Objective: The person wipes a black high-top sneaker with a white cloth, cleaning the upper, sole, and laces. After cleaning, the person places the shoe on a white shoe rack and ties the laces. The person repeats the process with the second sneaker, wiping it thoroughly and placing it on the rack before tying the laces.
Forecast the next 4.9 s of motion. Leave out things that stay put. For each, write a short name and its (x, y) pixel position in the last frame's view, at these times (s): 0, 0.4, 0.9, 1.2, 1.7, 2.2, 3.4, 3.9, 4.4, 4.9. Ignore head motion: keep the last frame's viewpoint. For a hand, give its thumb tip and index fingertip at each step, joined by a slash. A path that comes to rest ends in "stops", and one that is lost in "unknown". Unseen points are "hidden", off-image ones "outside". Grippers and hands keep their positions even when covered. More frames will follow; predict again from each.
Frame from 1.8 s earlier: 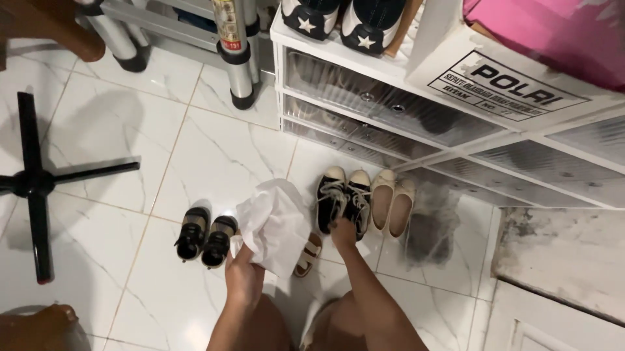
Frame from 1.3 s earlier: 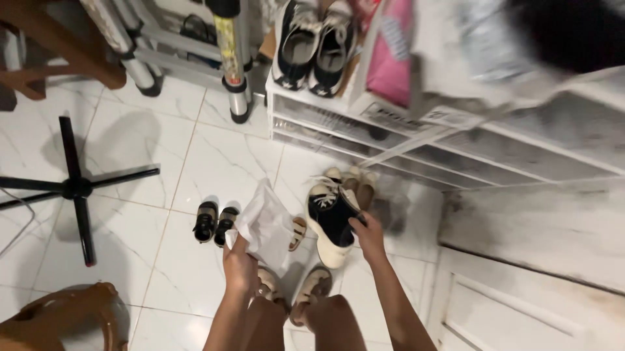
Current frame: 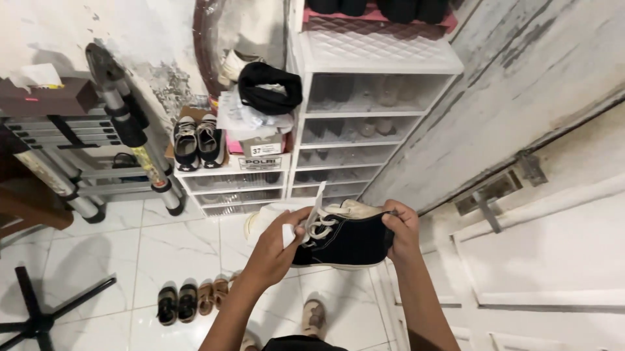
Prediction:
black high-top heeled sneaker: (334, 237) (334, 236) (335, 242) (327, 279) (332, 254) (328, 262) (314, 251) (305, 257) (303, 259) (305, 239)
white cloth: (298, 220) (290, 198) (305, 192) (319, 188) (321, 193) (316, 189) (316, 185) (313, 181) (311, 178) (285, 185)
left hand: (303, 224)/(314, 207) (254, 193)/(276, 192) (279, 188)/(281, 178) (292, 184)/(289, 175) (281, 206)/(268, 168) (281, 201)/(276, 183) (303, 215)/(296, 163) (301, 214)/(304, 190) (309, 215)/(300, 192) (262, 189)/(268, 184)
right hand: (381, 213)/(388, 224) (383, 205)/(380, 222) (371, 204)/(375, 204) (332, 217)/(333, 209) (342, 200)/(343, 200) (339, 203)/(343, 210) (323, 189)/(334, 202) (303, 200)/(318, 208) (302, 199)/(317, 207) (307, 187)/(316, 159)

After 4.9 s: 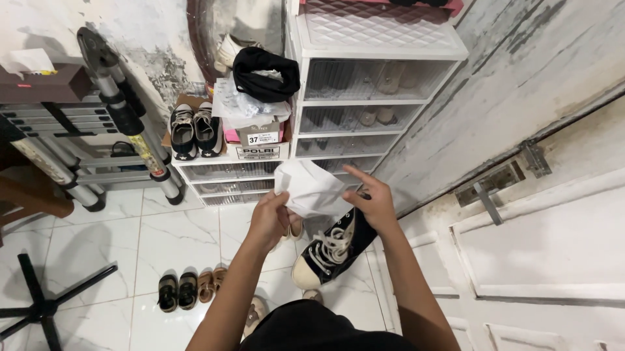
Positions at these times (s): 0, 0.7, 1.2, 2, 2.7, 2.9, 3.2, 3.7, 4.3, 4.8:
black high-top heeled sneaker: (334, 248) (326, 267) (314, 262) (337, 244) (310, 236) (311, 233) (326, 220) (332, 212) (331, 209) (330, 203)
white cloth: (310, 188) (314, 203) (323, 220) (302, 256) (321, 210) (327, 200) (205, 157) (314, 210) (299, 204) (297, 194)
left hand: (286, 192)/(291, 186) (305, 207)/(313, 202) (310, 208)/(299, 206) (304, 258)/(302, 248) (319, 205)/(319, 199) (326, 196)/(325, 191) (207, 163)/(187, 155) (310, 228)/(320, 212) (300, 219)/(306, 205) (291, 207)/(303, 195)
right hand: (339, 194)/(347, 165) (321, 207)/(323, 193) (332, 203)/(341, 199) (335, 195)/(346, 194) (324, 248)/(338, 206) (335, 220)/(346, 211) (368, 209)/(369, 211) (371, 206)/(366, 208) (376, 200)/(364, 203) (377, 193)/(369, 200)

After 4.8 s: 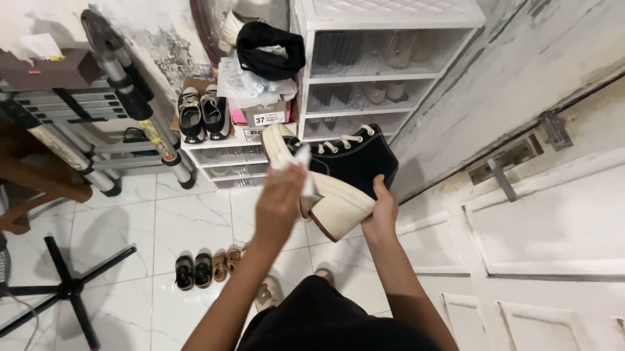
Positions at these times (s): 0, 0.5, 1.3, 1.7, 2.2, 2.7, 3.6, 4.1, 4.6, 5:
white cloth: (300, 169) (318, 173) (336, 219) (315, 211) (315, 215) (319, 219) (314, 227) (313, 226) (316, 222) (311, 224)
left hand: (294, 183)/(306, 170) (322, 191)/(326, 177) (344, 241)/(355, 234) (312, 217)/(323, 211) (305, 220)/(320, 215) (310, 221)/(326, 220) (307, 233)/(320, 235) (306, 225)/(319, 228) (308, 224)/(320, 225) (301, 226)/(314, 226)
right hand: (382, 167)/(374, 176) (372, 167)/(361, 172) (374, 170)/(371, 166) (377, 170)/(372, 174) (382, 171)/(376, 175) (378, 177)/(373, 179) (377, 181)/(367, 184) (373, 180)/(362, 182) (380, 177)/(369, 180) (376, 174)/(369, 177)

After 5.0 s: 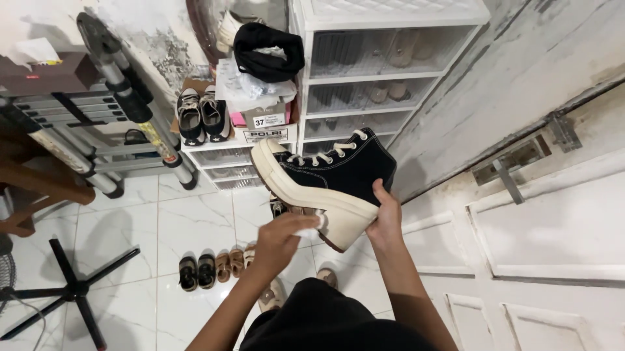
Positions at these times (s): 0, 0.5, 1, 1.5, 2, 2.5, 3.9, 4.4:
black high-top heeled sneaker: (328, 185) (330, 181) (329, 178) (330, 182) (322, 171) (327, 162) (295, 205) (298, 206)
white cloth: (312, 225) (287, 229) (231, 164) (270, 176) (342, 195) (327, 188) hidden hidden
left hand: (302, 227)/(315, 226) (282, 223)/(283, 217) (226, 165)/(242, 159) (277, 181)/(286, 176) (350, 207)/(353, 204) (350, 212)/(356, 179) (269, 167)/(278, 172) (264, 168)/(271, 170)
right hand: (377, 173)/(371, 176) (384, 169)/(371, 173) (385, 167)/(373, 170) (381, 170)/(369, 173) (370, 163)/(363, 170) (361, 168)/(359, 171) (345, 225)/(341, 215) (386, 186)/(363, 186)

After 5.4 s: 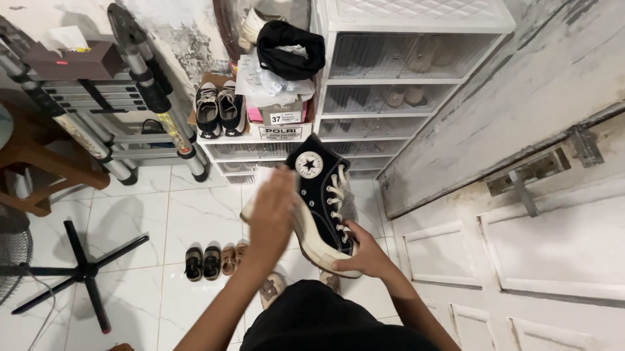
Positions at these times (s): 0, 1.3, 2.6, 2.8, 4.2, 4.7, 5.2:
black high-top heeled sneaker: (310, 208) (312, 193) (320, 186) (319, 179) (326, 174) stops
white cloth: (266, 179) (306, 208) (284, 142) (313, 181) (321, 211) (323, 207) (322, 180)
left hand: (295, 198)/(296, 173) (313, 218)/(313, 222) (297, 160)/(301, 156) (319, 199)/(322, 200) (330, 227)/(335, 228) (306, 203)/(317, 206) (320, 183)/(319, 187)
right hand: (340, 267)/(342, 228) (333, 259)/(339, 219) (330, 258)/(341, 220) (329, 252)/(341, 216) (337, 249)/(345, 208) (336, 248)/(344, 209) (330, 251)/(332, 216)

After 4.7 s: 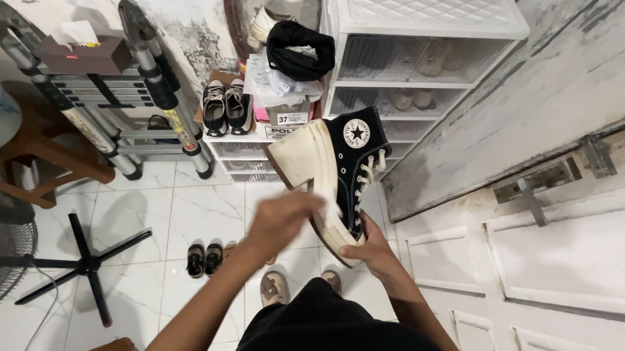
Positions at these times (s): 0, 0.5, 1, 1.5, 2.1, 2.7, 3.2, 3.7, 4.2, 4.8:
black high-top heeled sneaker: (333, 177) (331, 179) (326, 184) (329, 176) (353, 173) (346, 199) (348, 206) (356, 201) (348, 201) (358, 199)
white cloth: (327, 210) (326, 182) (325, 193) (332, 219) (261, 147) (311, 175) (318, 173) (307, 173) (332, 155) (305, 165)
left hand: (310, 205)/(321, 209) (325, 186)/(323, 189) (313, 197)/(319, 199) (321, 220)/(329, 225) (247, 156)/(253, 158) (334, 187)/(319, 153) (337, 176)/(326, 165) (328, 192)/(338, 195) (315, 164)/(332, 161) (314, 184)/(332, 177)
right hand: (339, 251)/(347, 211) (333, 254)/(336, 218) (329, 254)/(333, 223) (334, 243)/(342, 210) (338, 252)/(354, 208) (327, 278)/(334, 245) (319, 280)/(327, 236) (329, 268)/(339, 235) (327, 271)/(334, 236) (332, 270)/(337, 230)

